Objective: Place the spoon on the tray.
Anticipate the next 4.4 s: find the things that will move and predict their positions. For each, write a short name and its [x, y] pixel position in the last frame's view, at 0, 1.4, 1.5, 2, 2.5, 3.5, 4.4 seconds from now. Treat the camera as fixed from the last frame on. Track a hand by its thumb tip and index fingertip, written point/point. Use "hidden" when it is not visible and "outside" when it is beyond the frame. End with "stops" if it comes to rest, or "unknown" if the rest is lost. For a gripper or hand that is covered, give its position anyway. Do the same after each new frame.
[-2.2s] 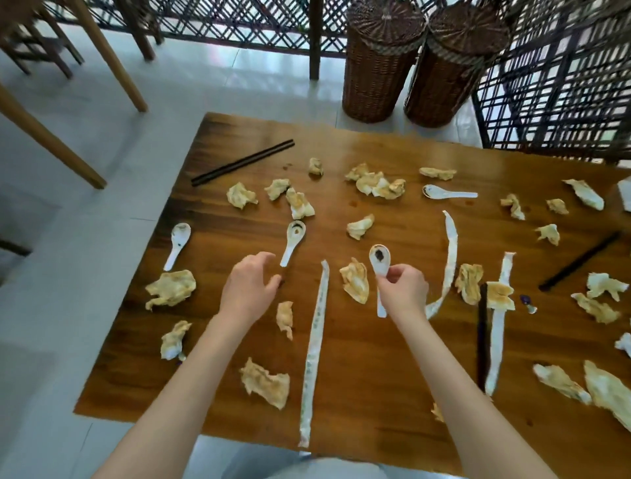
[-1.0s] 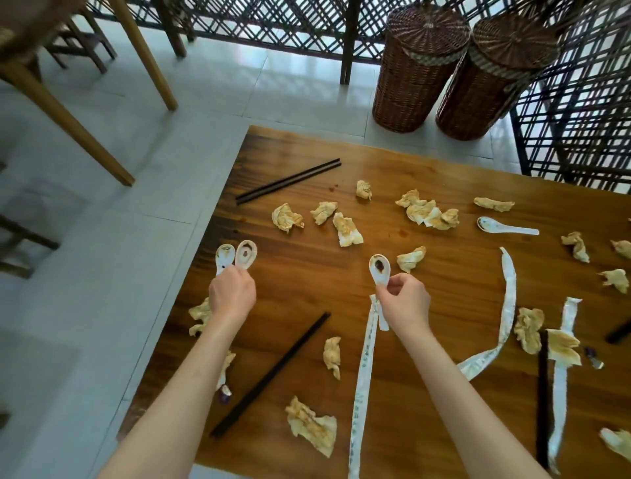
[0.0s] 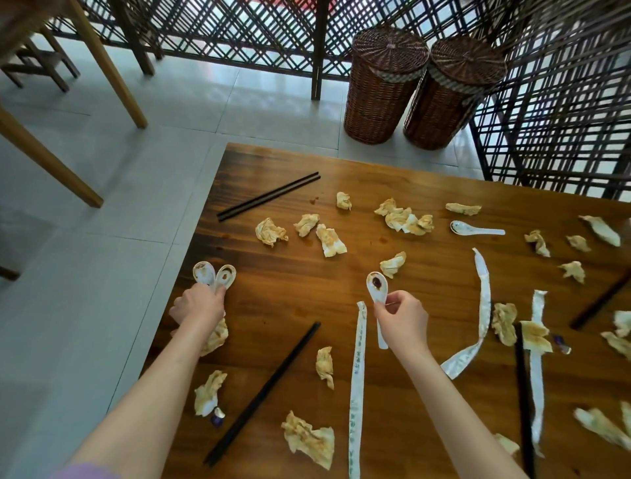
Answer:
white ceramic spoon: [379, 298] [466, 297] [478, 288] [482, 224] [461, 228] [498, 238] outside
white ceramic spoon: [224, 281] [348, 277] [383, 278] [442, 270] [452, 262] [455, 267] outside
white ceramic spoon: [205, 278] [346, 276] [379, 277] [435, 268] [444, 261] [447, 265] outside
white ceramic spoon: [473, 230] [473, 230] [473, 230] [473, 230] [461, 230] [494, 239] outside
left hand: [220, 283]/[203, 301] [343, 276]/[341, 300] [375, 278]/[376, 302] [433, 278]/[446, 283] [443, 269]/[455, 283] [448, 271]/[457, 290] outside
right hand: [374, 298]/[379, 299] [465, 298]/[467, 301] [482, 289]/[480, 289] [493, 229]/[489, 225] [470, 225]/[472, 228] [503, 240]/[492, 249] outside

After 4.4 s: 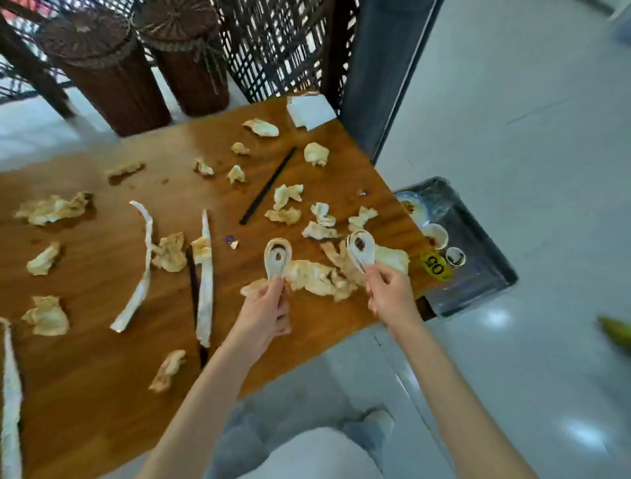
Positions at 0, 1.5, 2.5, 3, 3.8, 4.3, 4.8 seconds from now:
white ceramic spoon: [365, 257] [502, 199] [465, 217] [463, 216] [460, 216] stops
white ceramic spoon: [276, 266] [472, 201] [451, 220] [438, 228] [436, 224] [437, 223] [441, 223]
white ceramic spoon: [278, 263] [470, 200] [450, 219] [438, 227] [436, 224] [437, 223] [442, 223]
white ceramic spoon: [360, 257] [497, 200] [462, 218] [460, 217] stops
left hand: [279, 275]/[286, 296] [472, 208]/[485, 214] [454, 230]/[460, 227] [439, 232]/[442, 234] [439, 233]/[433, 229] [442, 234]/[431, 228] [448, 233]/[437, 228]
right hand: [366, 263]/[360, 285] [500, 212]/[498, 214] [468, 234]/[463, 232] [464, 228]/[462, 232] [461, 227]/[457, 219] [463, 225]/[456, 216] [458, 228]/[459, 232]

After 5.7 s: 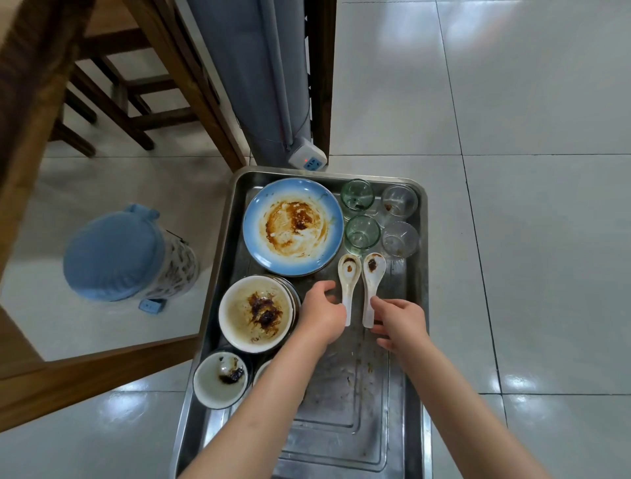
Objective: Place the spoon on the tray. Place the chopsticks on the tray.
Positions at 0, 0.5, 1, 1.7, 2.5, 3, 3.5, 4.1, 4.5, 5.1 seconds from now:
left hand: [340, 306]/[331, 280] [339, 320]/[324, 287] outside unknown
right hand: [370, 296]/[374, 299] [393, 317]/[394, 316] [352, 462]/[336, 423] unknown

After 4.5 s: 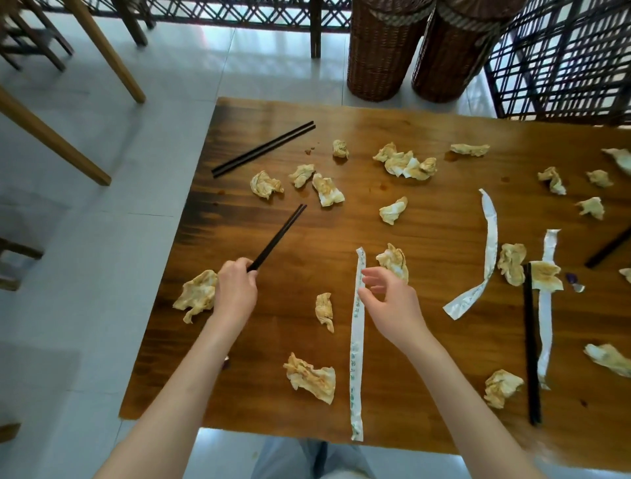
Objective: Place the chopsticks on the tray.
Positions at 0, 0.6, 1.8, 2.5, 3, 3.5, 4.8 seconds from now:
pair of black chopsticks: [254, 267] [259, 145] [263, 146] [317, 180] [428, 272] [462, 310] [521, 290]
pair of black chopsticks: [263, 149] [263, 149] [260, 151] [319, 182] [427, 273] [460, 311] [518, 292]
pair of black chopsticks: [530, 343] [530, 343] [530, 343] [530, 343] [530, 343] [530, 343] outside
left hand: [253, 268]/[249, 260] [261, 153]/[257, 141] [257, 156]/[248, 145] [320, 179]/[323, 186] [430, 269]/[435, 277] [461, 306]/[471, 315] [524, 287]/[534, 296]
right hand: [358, 284]/[360, 266] [348, 177]/[352, 166] [356, 196]/[360, 183] [425, 229]/[428, 217] [518, 304]/[517, 292] [512, 321]/[529, 330] outside

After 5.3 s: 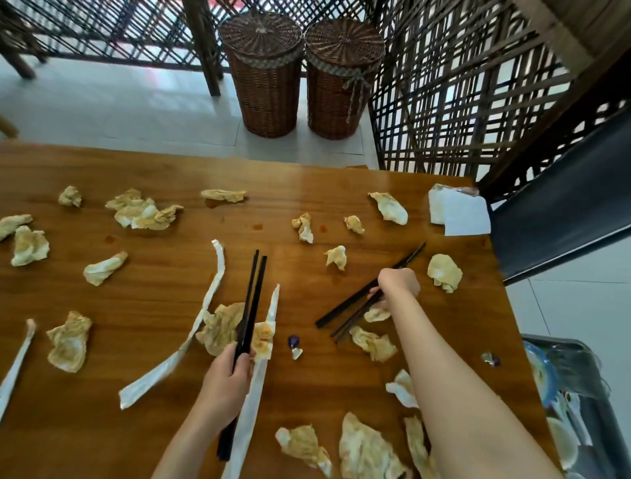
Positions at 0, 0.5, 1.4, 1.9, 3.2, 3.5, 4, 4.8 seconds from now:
pair of black chopsticks: [241, 354] [244, 351] [266, 369] [284, 461] outside outside outside outside
pair of black chopsticks: [246, 356] [249, 353] [271, 371] [290, 465] outside outside outside outside
pair of black chopsticks: [380, 294] [373, 285] [372, 303] [332, 447] outside outside outside outside
pair of black chopsticks: [369, 287] [369, 284] [369, 302] [327, 442] outside outside outside outside
left hand: [247, 348]/[257, 358] [249, 347]/[260, 353] [271, 358]/[284, 365] [298, 426]/[308, 448] outside outside outside outside
right hand: [388, 279]/[385, 282] [387, 270]/[391, 272] [385, 265]/[374, 270] [344, 361]/[330, 366] outside outside outside outside/[630, 456]

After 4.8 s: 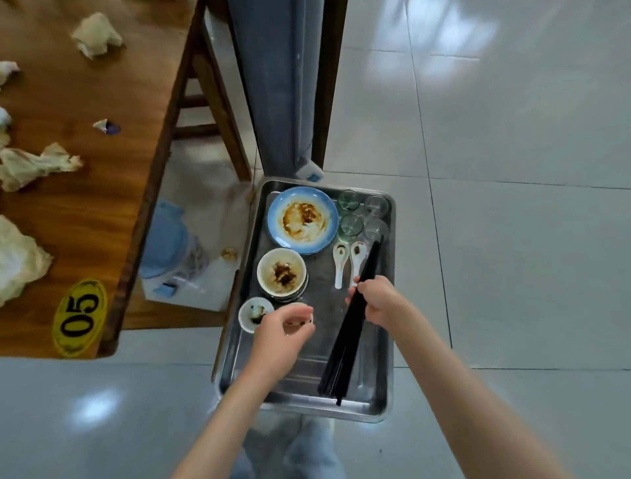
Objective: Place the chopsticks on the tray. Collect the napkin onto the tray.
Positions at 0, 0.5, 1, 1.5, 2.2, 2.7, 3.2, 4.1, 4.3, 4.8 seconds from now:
pair of black chopsticks: [353, 322] [327, 326] [318, 337] [317, 337] [315, 334] [316, 334] [321, 341] [321, 341] [321, 341] hidden
pair of black chopsticks: [353, 322] [327, 326] [318, 337] [317, 337] [315, 334] [316, 334] [321, 341] [321, 341] [321, 341] hidden
pair of black chopsticks: [353, 322] [327, 326] [318, 337] [317, 337] [315, 334] [316, 334] [321, 341] [321, 341] [321, 341] hidden
pair of black chopsticks: [353, 322] [327, 326] [318, 337] [317, 337] [315, 334] [316, 334] [321, 341] [321, 341] [321, 341] hidden
left hand: [313, 325]/[316, 309] [297, 315]/[303, 305] [287, 314]/[293, 304] [286, 316]/[290, 307] [283, 318]/[287, 309] [282, 314]/[286, 306] [275, 311]/[280, 301] unknown
right hand: [361, 291]/[355, 284] [327, 299]/[320, 294] [311, 306]/[326, 300] [324, 309]/[331, 303] [319, 307]/[328, 304] [319, 305]/[326, 307] [322, 296]/[326, 290] outside unknown

